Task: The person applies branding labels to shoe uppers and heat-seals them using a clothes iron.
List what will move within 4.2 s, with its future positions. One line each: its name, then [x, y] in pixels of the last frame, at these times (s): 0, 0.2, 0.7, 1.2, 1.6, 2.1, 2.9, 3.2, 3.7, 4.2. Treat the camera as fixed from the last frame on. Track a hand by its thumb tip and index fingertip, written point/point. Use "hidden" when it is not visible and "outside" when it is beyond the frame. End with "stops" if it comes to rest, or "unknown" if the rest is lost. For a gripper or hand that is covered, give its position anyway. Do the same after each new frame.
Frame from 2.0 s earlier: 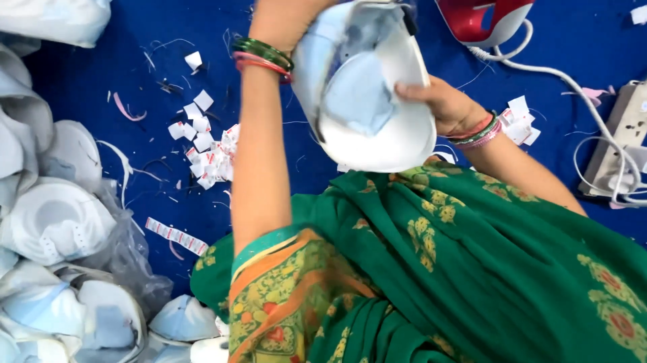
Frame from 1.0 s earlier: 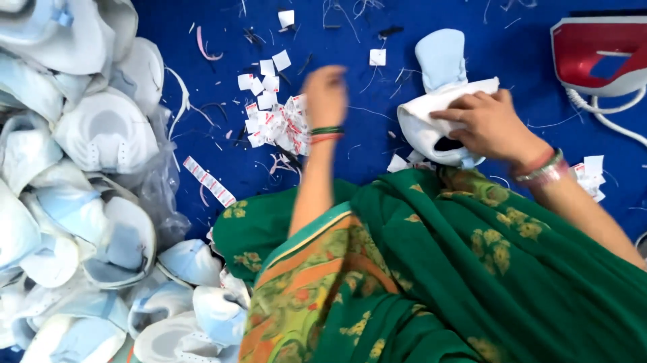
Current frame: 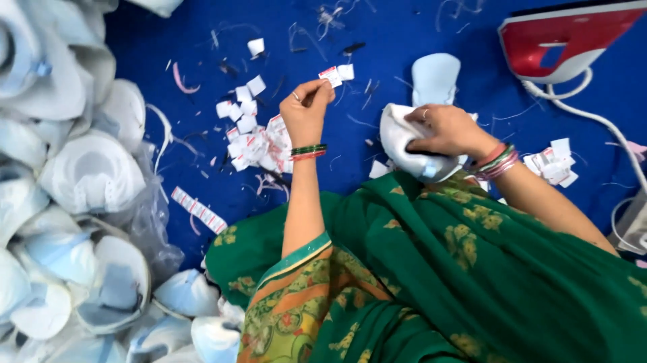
red and white clothes iron: [561, 42] [561, 42] [561, 42] [561, 42] [561, 42] [561, 42] [481, 57] [493, 40] [483, 65] [472, 50]
small white label with red print: [331, 77] [340, 72] [431, 69] [429, 66] [428, 64] [427, 61] [432, 58] [434, 57] hidden hidden
left hand: [323, 85]/[325, 82] [337, 78]/[330, 68] [420, 72]/[418, 70] [351, 75]/[334, 32] [422, 106]/[423, 68] [411, 105]/[417, 72] [418, 104]/[424, 73] [449, 112]/[422, 90] [453, 133]/[446, 104] [452, 137]/[448, 104]
right hand: [416, 142]/[410, 118] [428, 128]/[424, 120] [418, 126]/[439, 75] [424, 120]/[434, 69] [427, 118]/[432, 67] [464, 102]/[477, 94] [439, 74]/[466, 57] [449, 52]/[483, 32] [446, 85]/[468, 64] [438, 58]/[471, 30]

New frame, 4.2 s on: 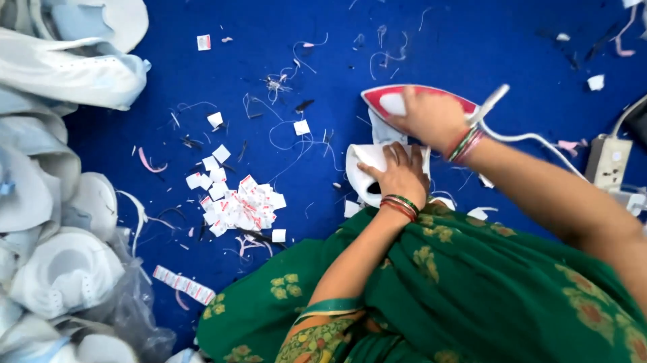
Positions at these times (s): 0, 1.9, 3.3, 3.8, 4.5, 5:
red and white clothes iron: [419, 107] [479, 110] stops
white and light blue shoe upper: hidden hidden [54, 253] [350, 163] [397, 157] [391, 150]
stack of nested white and blue shoe uppers: hidden hidden [18, 214] [138, 183] stops
left hand: [423, 174]/[413, 144] outside [54, 294]/[52, 296] [329, 194]/[326, 167] [376, 132]/[372, 135] [353, 191]/[349, 181]
right hand: [392, 109]/[417, 79] [479, 141]/[484, 130] [346, 217]/[333, 195] [388, 160]/[370, 144] [408, 188]/[397, 168] [393, 147]/[386, 140]

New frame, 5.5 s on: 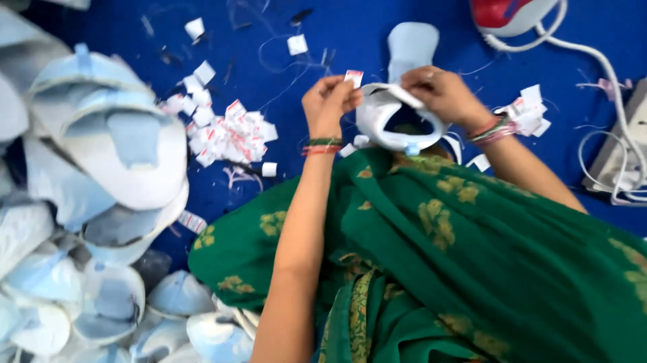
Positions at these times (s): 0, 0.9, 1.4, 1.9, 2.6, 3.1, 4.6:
red and white clothes iron: [511, 14] [511, 14] [511, 14] [511, 14] [439, 64] [440, 60] [408, 56]
white and light blue shoe upper: [402, 101] [406, 117] [401, 120] [401, 116] [398, 121] [398, 123] [392, 118]
small white label with red print: [353, 79] [409, 54] [406, 57] [407, 56] hidden hidden hidden
left hand: [351, 84]/[351, 80] [401, 72]/[399, 52] [393, 98]/[399, 63] [390, 94]/[399, 61] [390, 91]/[399, 61] [402, 100]/[403, 81] [427, 140]/[421, 107]
right hand: [411, 97]/[404, 83] [408, 101]/[416, 53] [406, 102]/[413, 51] [473, 60]/[511, 39] [414, 60]/[442, 38] [415, 61]/[442, 38] [389, 52]/[411, 26]

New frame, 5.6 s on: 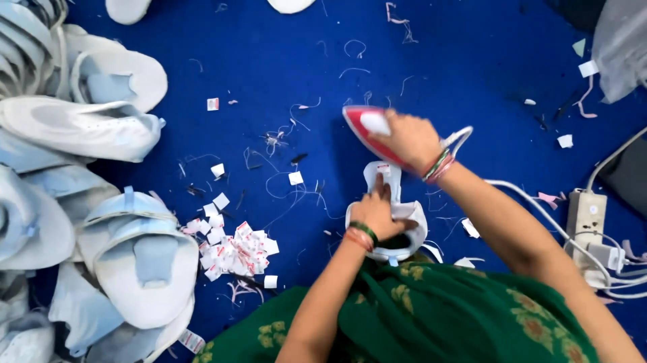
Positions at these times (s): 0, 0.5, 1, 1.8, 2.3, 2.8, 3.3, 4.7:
red and white clothes iron: [389, 136] [449, 95] [461, 93] stops
white and light blue shoe upper: [386, 217] [257, 25] hidden hidden hidden hidden hidden hidden
white and light blue shoe upper: [147, 270] [147, 270] [147, 270] [217, 212] [288, 211] [278, 196] [380, 125] [374, 191]
left hand: [412, 216]/[386, 182] [333, 56]/[314, 23] [212, 189]/[190, 176] [158, 213]/[139, 205] [244, 191]/[236, 184] [242, 194]/[233, 181] [345, 150]/[303, 127] [247, 199]/[238, 196]
right hand: [373, 133]/[391, 112] [451, 110]/[472, 104] [478, 122]/[477, 116] [289, 190]/[275, 153] [328, 186]/[319, 171] [567, 80]/[608, 51] [429, 135]/[403, 120] [367, 194]/[355, 185]

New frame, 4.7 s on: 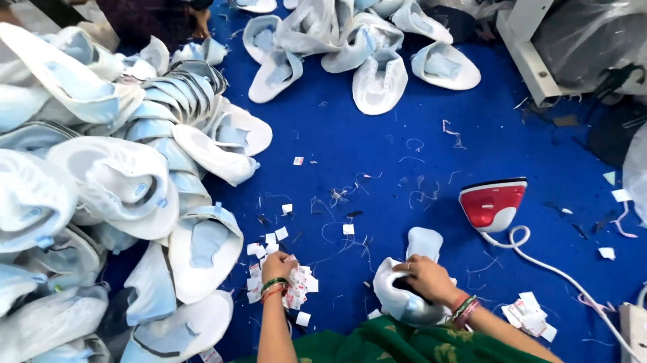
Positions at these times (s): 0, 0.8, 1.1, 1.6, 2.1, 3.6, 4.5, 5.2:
white and light blue shoe upper: [412, 282] [411, 286] [416, 286] [411, 282] [411, 282] [426, 286] stops
small white label with red print: [291, 261] [400, 239] hidden hidden hidden hidden [438, 239] [435, 242]
left hand: [297, 264]/[290, 260] [395, 236]/[394, 235] [421, 246]/[421, 246] [433, 246]/[432, 245] [433, 248]/[432, 246] [423, 242]/[423, 242] [428, 272]/[431, 246] [423, 275]/[429, 251]
right hand: [405, 282]/[395, 272] [413, 281]/[402, 278] [412, 281]/[403, 276] [414, 280]/[410, 277] [414, 282]/[412, 280] [434, 283]/[441, 258] [434, 284]/[437, 249] [451, 270]/[462, 250]

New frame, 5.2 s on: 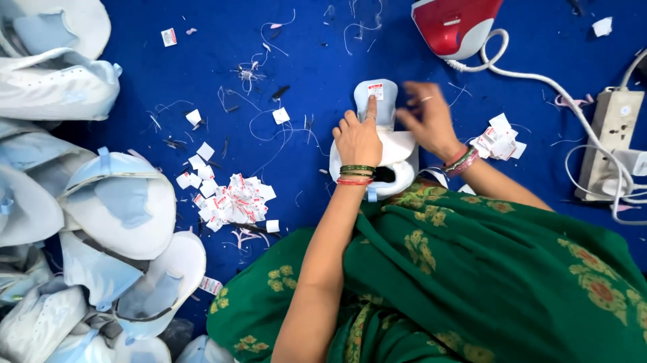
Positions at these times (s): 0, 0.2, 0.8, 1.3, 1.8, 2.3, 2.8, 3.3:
red and white clothes iron: [455, 25] [455, 25] [400, 83] [399, 68] [392, 91] [379, 65] [425, 18] [473, 24]
white and light blue shoe upper: [374, 147] [373, 147] [374, 150] [368, 143] [370, 146] [365, 143] [357, 166] outside
left hand: [369, 131]/[370, 98] [366, 130]/[368, 96] [369, 126]/[370, 95] [411, 154]/[384, 123] [410, 151]/[383, 120] [405, 155]/[380, 122] [381, 159]/[355, 115] outside
right hand: [400, 116]/[410, 83] [441, 73]/[476, 49] [395, 76]/[415, 40] [379, 75]/[390, 38] [380, 101]/[380, 70] [357, 68]/[361, 46] [389, 29]/[409, 3] [444, 46]/[468, 40]

